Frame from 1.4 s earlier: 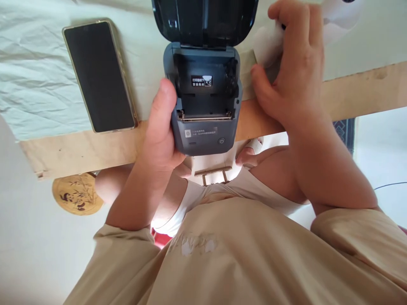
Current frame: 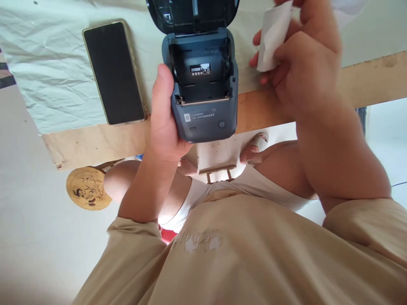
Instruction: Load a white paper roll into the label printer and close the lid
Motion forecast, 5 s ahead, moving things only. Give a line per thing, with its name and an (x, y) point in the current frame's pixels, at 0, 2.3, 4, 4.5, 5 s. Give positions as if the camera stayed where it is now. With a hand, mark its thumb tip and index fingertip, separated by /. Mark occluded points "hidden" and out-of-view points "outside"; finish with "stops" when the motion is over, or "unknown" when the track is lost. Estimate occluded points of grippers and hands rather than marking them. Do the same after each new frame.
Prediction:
dark label printer with hinged lid: (201, 85) (206, 79) (206, 81) (213, 76) (227, 85)
white paper roll with narrow core: (274, 36) (208, 99) (204, 118) (206, 117) (225, 87)
left hand: (164, 56)/(215, 65) (203, 102)/(190, 67) (165, 61)/(205, 66) unknown
right hand: (276, 56)/(272, 3) (245, 52)/(227, 38) (233, 84)/(211, 27) (239, 97)/(207, 7) unknown

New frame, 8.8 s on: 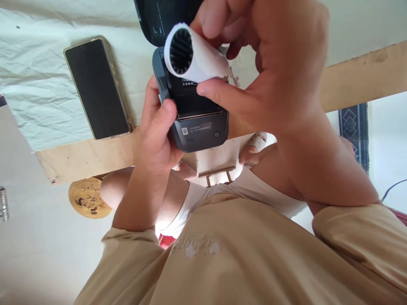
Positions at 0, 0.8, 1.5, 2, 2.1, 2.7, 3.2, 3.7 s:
white paper roll with wide black core: (196, 56) (188, 96) (193, 111) (197, 144) (200, 143) (201, 139) (202, 135) (202, 135)
left hand: (165, 99)/(174, 73) (180, 107)/(174, 77) (192, 124)/(175, 82) (174, 119)/(179, 93) (178, 117)/(181, 81) (184, 113)/(185, 87) (146, 81)/(189, 83) (143, 87)/(183, 82)
right hand: (202, 73)/(198, 42) (208, 118)/(198, 114) (221, 78)/(202, 73) (198, 116)/(180, 48) (199, 117)/(183, 56) (201, 111)/(188, 59) (204, 107)/(192, 57) (205, 108)/(190, 60)

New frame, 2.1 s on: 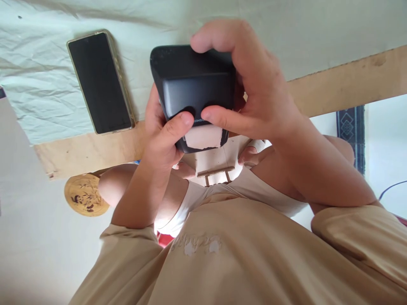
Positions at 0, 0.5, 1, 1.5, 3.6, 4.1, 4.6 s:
dark label printer with hinged lid: (195, 97) (196, 96) (200, 95) (198, 95) (184, 91) stops
white paper roll with wide black core: (203, 137) (205, 133) (205, 129) (206, 129) (337, 1) outside (300, 6)
left hand: (184, 110)/(186, 75) (189, 106)/(190, 82) (152, 72)/(194, 77) (148, 79)/(188, 76) (143, 65)/(189, 74) (142, 63)/(189, 66) (143, 75)/(183, 69)
right hand: (205, 109)/(190, 49) (206, 104)/(194, 53) (209, 101)/(197, 51) (210, 102)/(197, 53) outside (291, 10)/outside unknown

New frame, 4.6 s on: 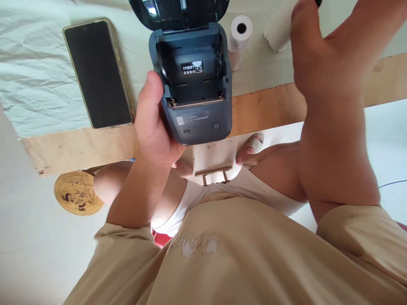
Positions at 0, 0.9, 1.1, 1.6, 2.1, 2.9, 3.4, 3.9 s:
dark label printer with hinged lid: (192, 85) (192, 85) (192, 85) (192, 84) (197, 91) (197, 89) (204, 91) (204, 93)
white paper roll with narrow core: (239, 38) (238, 44) (246, 31) (264, 38) (218, 50) (199, 88) (207, 89) (208, 93)
white paper roll with wide black core: (310, 6) (297, 21) hidden hidden hidden hidden hidden hidden
left hand: (150, 66)/(194, 61) (134, 63)/(197, 77) (146, 66)/(193, 74) (149, 65)/(196, 67) (159, 69)/(203, 78) (176, 83)/(187, 70) (200, 129)/(181, 55) (201, 136)/(179, 54)

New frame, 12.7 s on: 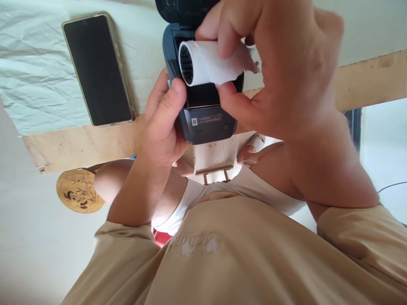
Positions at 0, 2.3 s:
white paper roll with wide black core: (211, 63) (207, 132)
left hand: (179, 70)/(200, 67) (178, 83)/(192, 67)
right hand: (238, 78)/(222, 43) (221, 64)/(205, 70)

